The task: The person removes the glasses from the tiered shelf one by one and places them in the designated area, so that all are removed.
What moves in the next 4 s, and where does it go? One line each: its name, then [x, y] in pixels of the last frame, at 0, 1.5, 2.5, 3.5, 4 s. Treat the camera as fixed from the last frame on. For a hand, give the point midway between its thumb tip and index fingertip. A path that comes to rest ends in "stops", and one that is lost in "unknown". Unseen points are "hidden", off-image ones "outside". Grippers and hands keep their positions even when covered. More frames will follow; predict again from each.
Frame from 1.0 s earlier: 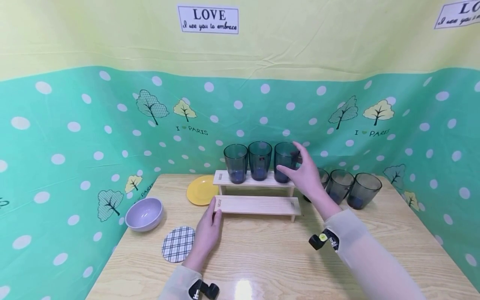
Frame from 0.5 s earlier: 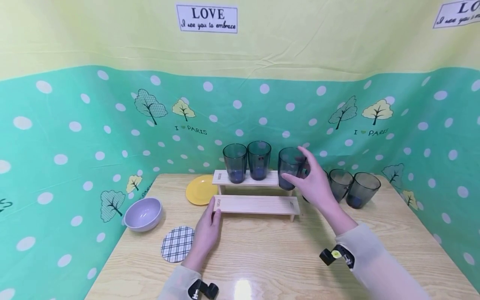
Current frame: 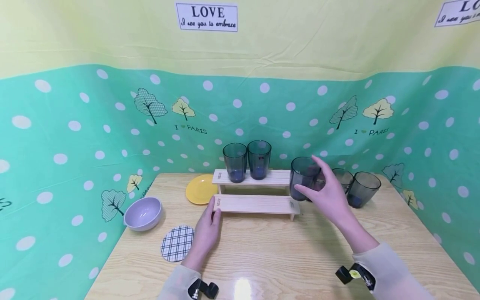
dark tinted glass: [304, 178] [321, 200] [320, 202] [320, 203] [317, 209]
right hand: [303, 169] [321, 192] [319, 195] [321, 193] [321, 177]

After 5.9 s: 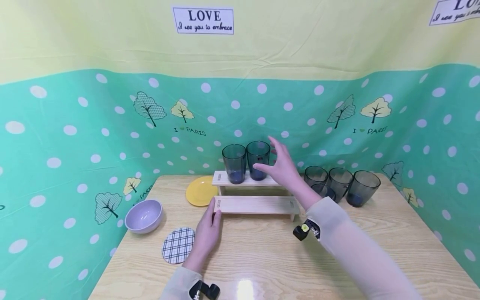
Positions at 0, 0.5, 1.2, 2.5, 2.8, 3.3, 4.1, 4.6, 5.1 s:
dark tinted glass: [258, 160] [258, 161] [258, 161] [273, 165] [280, 168] [295, 172] [328, 178] [350, 185] [358, 194]
right hand: [259, 150] [256, 151] [255, 152] [270, 156] [278, 159] [294, 163] [329, 169] [351, 176] [360, 185]

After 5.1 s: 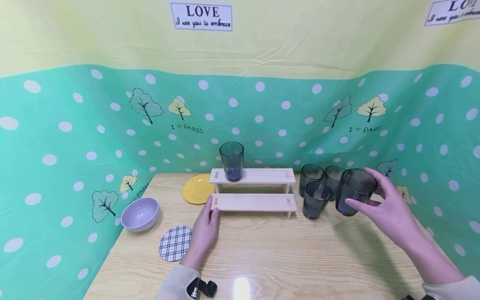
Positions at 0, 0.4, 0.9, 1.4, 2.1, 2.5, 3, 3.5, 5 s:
dark tinted glass: [354, 192] [352, 198] [349, 199] [345, 200] stops
right hand: [356, 183] [352, 189] [349, 191] [346, 192] [344, 194] [344, 195] [344, 193] [342, 177] [263, 151]

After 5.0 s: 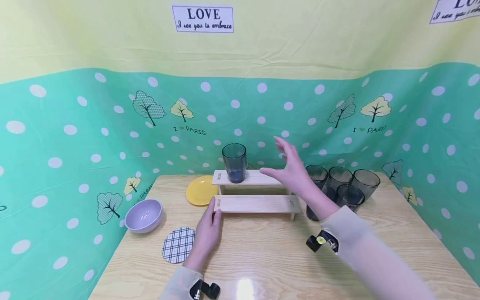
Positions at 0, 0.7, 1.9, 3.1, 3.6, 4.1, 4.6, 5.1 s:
dark tinted glass: [235, 163] [235, 163] [235, 162] [237, 164] [246, 166] [268, 171] [298, 173] [331, 172]
right hand: [265, 153] [244, 152] [232, 154] [233, 156] [243, 157] [265, 163] [296, 164] [331, 161]

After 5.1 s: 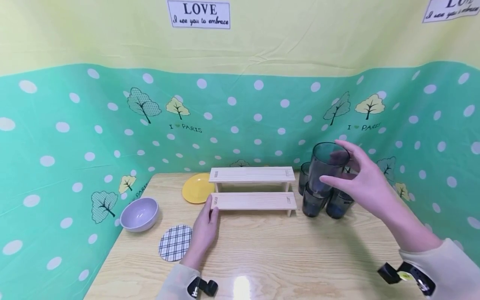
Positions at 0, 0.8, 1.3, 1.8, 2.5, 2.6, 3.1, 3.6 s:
dark tinted glass: [327, 169] [373, 177] [383, 186] [381, 195] [372, 199] [371, 200] stops
right hand: [328, 158] [374, 166] [389, 174] [385, 185] [375, 189] [374, 190] [373, 192] [371, 193]

